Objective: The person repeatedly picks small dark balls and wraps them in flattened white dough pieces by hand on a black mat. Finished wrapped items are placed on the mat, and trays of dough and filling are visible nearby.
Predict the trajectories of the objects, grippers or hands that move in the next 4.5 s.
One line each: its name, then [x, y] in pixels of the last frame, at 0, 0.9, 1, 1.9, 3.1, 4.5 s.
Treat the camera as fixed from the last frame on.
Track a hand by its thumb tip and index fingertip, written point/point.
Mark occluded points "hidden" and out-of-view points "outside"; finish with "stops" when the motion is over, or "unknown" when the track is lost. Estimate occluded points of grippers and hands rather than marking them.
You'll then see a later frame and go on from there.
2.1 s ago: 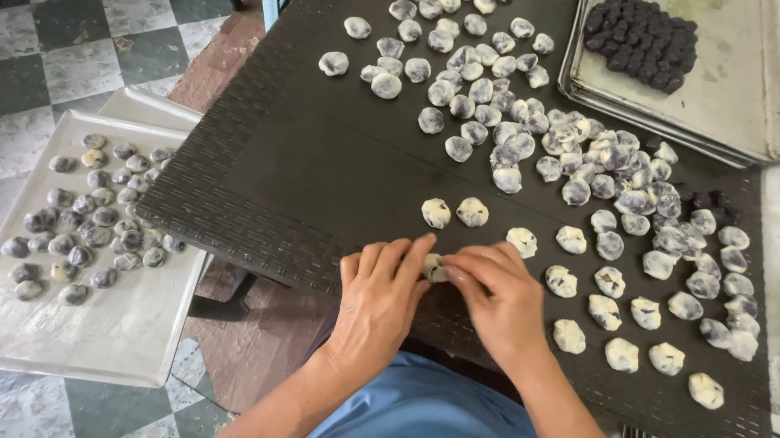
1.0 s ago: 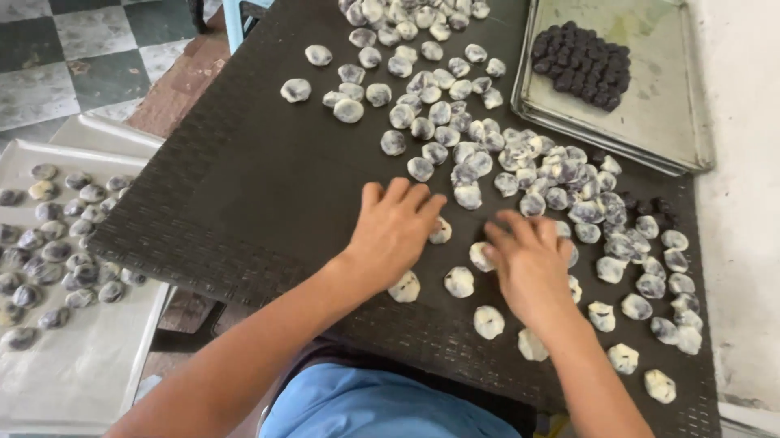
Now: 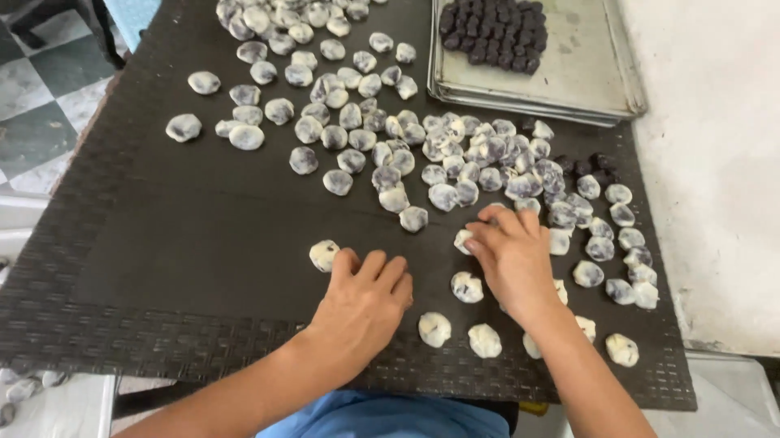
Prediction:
white dough-wrapped ball: [468, 214] [500, 215] [500, 215] [500, 215] hidden hidden
white dough-wrapped ball: [467, 241] [511, 236] [511, 236] [511, 236] hidden hidden
white dough-wrapped ball: [434, 328] [445, 334] [446, 325] [450, 249] stops
white dough-wrapped ball: [558, 292] [558, 292] hidden hidden [513, 273] hidden
white dough-wrapped ball: [584, 328] [584, 328] [584, 328] [584, 328] hidden [583, 271]
left hand: [403, 279]/[390, 297] [440, 330]/[439, 324] [428, 311]/[455, 290] [371, 299]/[399, 280] [348, 257]/[342, 249] [548, 292]/[552, 285]
right hand: [469, 239]/[469, 233] [465, 294]/[472, 289] [483, 288]/[480, 280] [498, 305]/[494, 287] [512, 280]/[529, 275] [585, 277]/[593, 265]

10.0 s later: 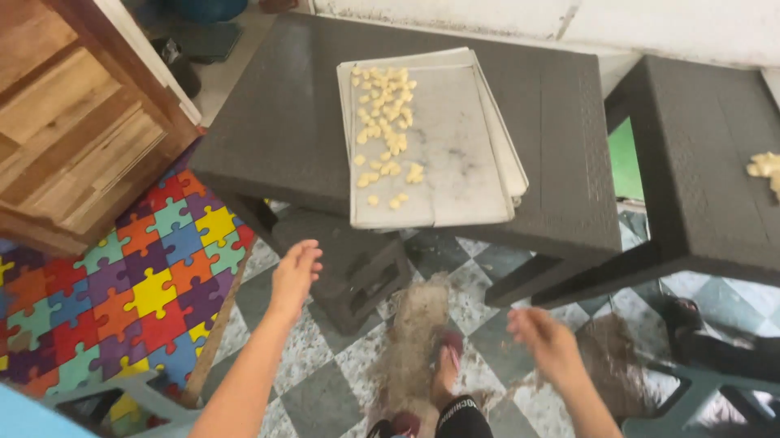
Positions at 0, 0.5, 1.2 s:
stack of metal trays with dough pieces: [429, 141] [384, 166] [422, 124]
left hand: [312, 252]/[318, 245] [297, 192]/[297, 203] [369, 169]/[354, 178]
right hand: [521, 317]/[511, 318] [452, 186]/[465, 186] [489, 139]/[490, 154]

